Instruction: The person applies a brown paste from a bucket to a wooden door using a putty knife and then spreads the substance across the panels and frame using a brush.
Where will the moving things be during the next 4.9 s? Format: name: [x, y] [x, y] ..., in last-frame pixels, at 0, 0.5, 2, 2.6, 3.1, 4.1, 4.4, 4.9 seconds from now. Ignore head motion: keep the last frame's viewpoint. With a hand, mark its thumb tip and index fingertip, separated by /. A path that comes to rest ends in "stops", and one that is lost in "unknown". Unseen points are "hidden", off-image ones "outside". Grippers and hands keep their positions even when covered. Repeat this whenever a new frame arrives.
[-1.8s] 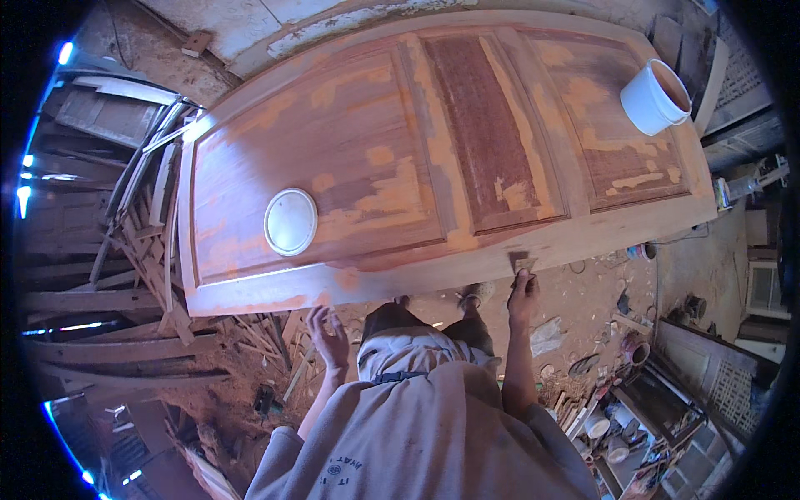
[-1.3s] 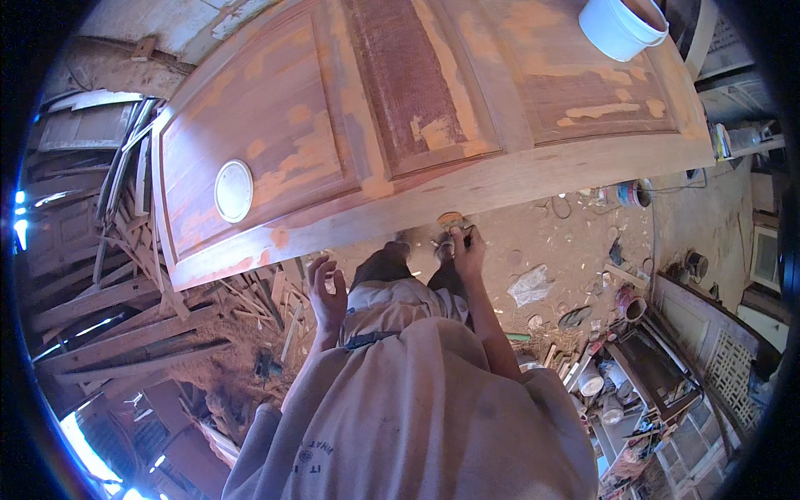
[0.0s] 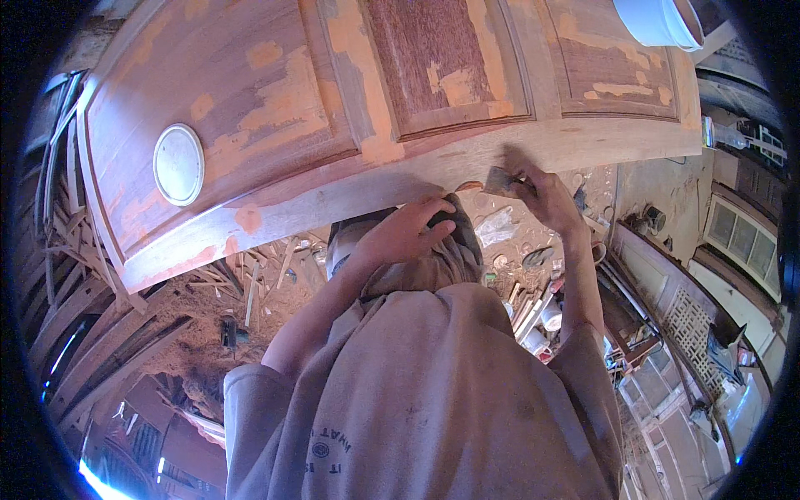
putty knife: [510, 184] [477, 192] [505, 174] [545, 212] [554, 178] [600, 166] [593, 164] [564, 171]
left hand: [452, 228]/[451, 210] [434, 218]/[439, 209] [352, 187]/[362, 173] [417, 187]/[419, 174] [462, 191]/[459, 182] [544, 190]/[536, 180] [549, 178]/[542, 169] [564, 165]/[555, 157]
right hand: [518, 188]/[517, 172] [480, 206]/[478, 193] [511, 182]/[507, 170] [562, 200]/[542, 191] [552, 177]/[549, 180] [611, 164]/[611, 160] [596, 163]/[602, 158] [569, 170]/[571, 157]

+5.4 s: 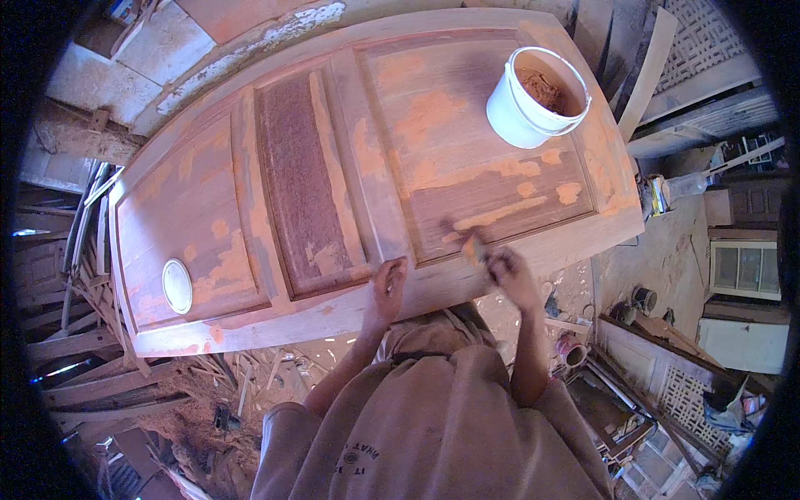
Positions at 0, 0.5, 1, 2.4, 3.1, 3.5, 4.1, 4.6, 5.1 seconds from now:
putty knife: [482, 256] [561, 108] [535, 119] [541, 98] [550, 92] [567, 91] [565, 95] [541, 99] [555, 115]
left hand: [401, 269]/[400, 262] [399, 266]/[399, 260] [384, 234]/[381, 229] [363, 329]/[371, 319] [334, 327]/[328, 318] [364, 316]/[347, 299] [363, 299]/[344, 282] [354, 292]/[340, 282] [269, 303]/[246, 304]
right hand: [491, 258]/[489, 262] [572, 123]/[566, 100] [529, 161]/[542, 123] [534, 114]/[548, 106] [535, 114]/[559, 103] [543, 110]/[574, 80] [542, 118]/[566, 100] [531, 119]/[551, 111] [537, 130]/[566, 122]

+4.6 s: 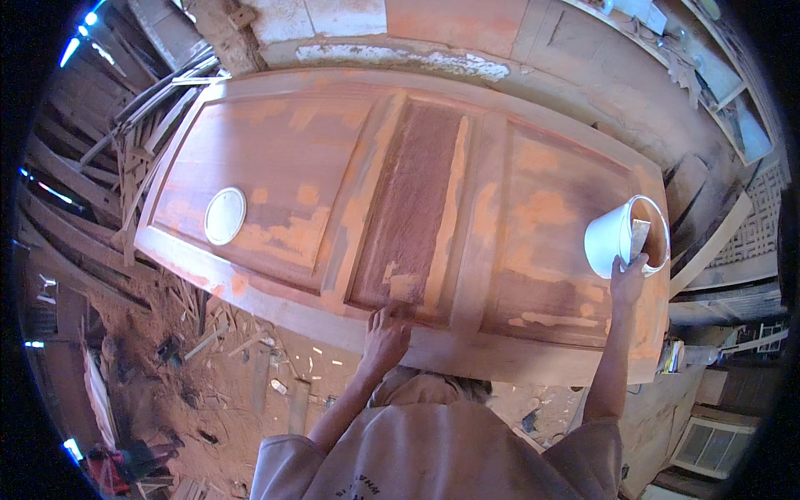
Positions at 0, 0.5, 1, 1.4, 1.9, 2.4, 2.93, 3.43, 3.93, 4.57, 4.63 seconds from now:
putty knife: [636, 245] [640, 262] [659, 300] [655, 289] [619, 295] [625, 307] [587, 297] [585, 297] [593, 295] [612, 317] [613, 317]
white bucket of brown paste: [625, 239] [625, 234] [628, 247] [623, 233] [599, 243] [578, 271] stops
left hand: [409, 327]/[401, 310] [320, 289]/[297, 276] [386, 204]/[356, 186] [395, 203]/[359, 184] [398, 196]/[365, 176] [394, 188]/[369, 169] [387, 188]/[362, 171] [388, 188]/[364, 171] [389, 191]/[368, 172] [392, 195]/[368, 175] [396, 196]/[372, 176]
right hand: [621, 257]/[639, 258] [621, 268]/[644, 271] [637, 292]/[660, 301] [639, 283]/[662, 283] [607, 297]/[622, 298] [616, 331]/[633, 306] [591, 296]/[589, 300] [596, 302]/[597, 306] [599, 302]/[599, 302] [603, 323]/[600, 325] [604, 322]/[600, 325]

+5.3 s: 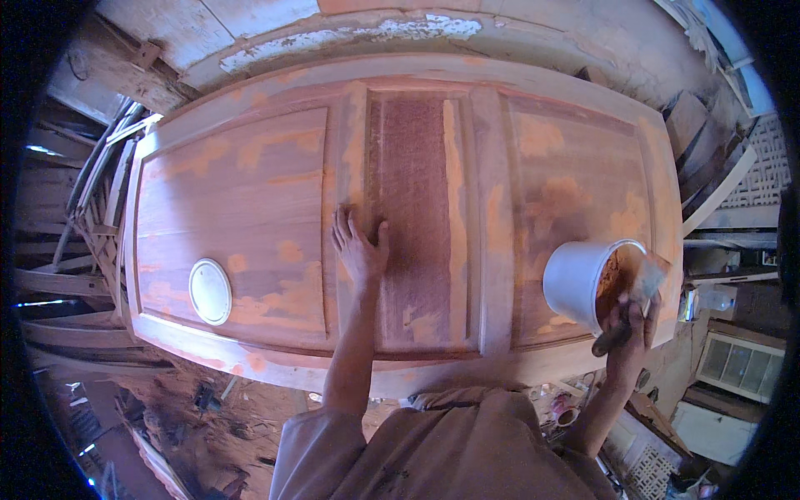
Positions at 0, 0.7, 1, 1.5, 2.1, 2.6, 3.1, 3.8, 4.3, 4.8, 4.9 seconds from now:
putty knife: [635, 300] [469, 121] [466, 123] [458, 119] [465, 122] [468, 120] [493, 111] [479, 94] stops
right hand: [642, 304]/[644, 292] [461, 115]/[466, 99] [459, 116]/[465, 104] [453, 111]/[457, 103] [458, 113]/[460, 108] [453, 113]/[461, 116] [474, 102]/[480, 98] [470, 91]/[477, 98] stops

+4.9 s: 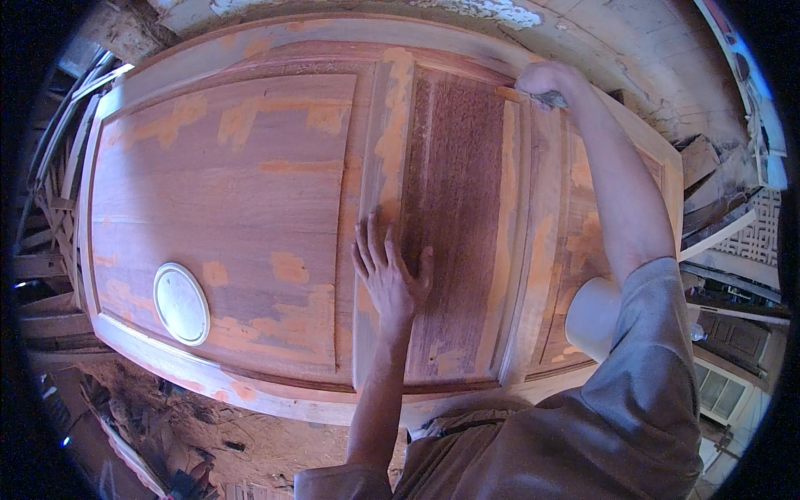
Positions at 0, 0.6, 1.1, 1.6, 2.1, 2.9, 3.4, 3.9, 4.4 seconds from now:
putty knife: [532, 94] [532, 102] [520, 91] [525, 85] [542, 90] [522, 77] [518, 78] [524, 84] [519, 79]
right hand: [530, 92]/[536, 103] [523, 99]/[531, 106] [531, 91]/[532, 95] [529, 90]/[529, 92] [537, 94]/[536, 93] [519, 82]/[514, 81] [515, 84]/[509, 83] [528, 91]/[524, 93] [529, 94]/[524, 91]

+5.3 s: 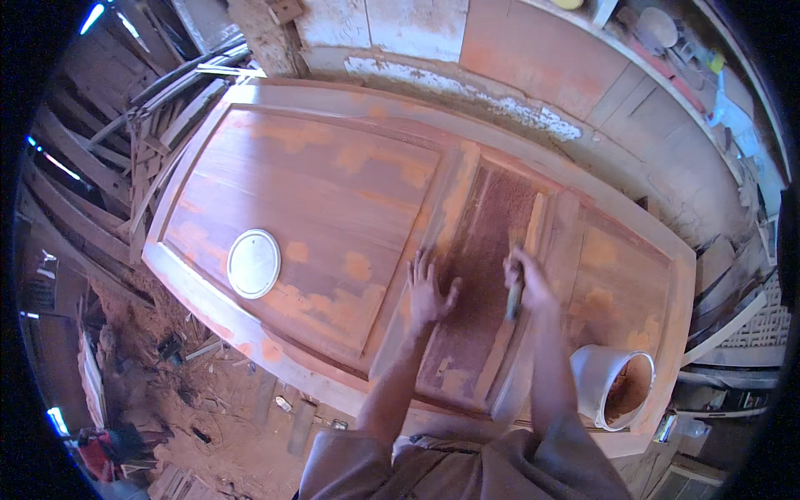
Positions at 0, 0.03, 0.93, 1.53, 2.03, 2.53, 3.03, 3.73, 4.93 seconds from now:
putty knife: [515, 278] [511, 295] [406, 461] [453, 333] [455, 246] [468, 200] [465, 184] [421, 186] [473, 177]
left hand: [458, 279]/[436, 255] [453, 283]/[433, 259] [420, 470]/[412, 469] [304, 323]/[294, 300] [211, 290]/[203, 286] [205, 290]/[201, 290] [207, 296]/[202, 294] [214, 289]/[208, 285] [212, 288]/[206, 286]
right hand: [516, 248]/[512, 259] [512, 265]/[507, 273] [413, 457]/[401, 449] [450, 323]/[460, 313] [456, 237]/[459, 238] [455, 190]/[459, 191] [451, 181]/[460, 187] [424, 182]/[429, 186] [460, 175]/[466, 183]

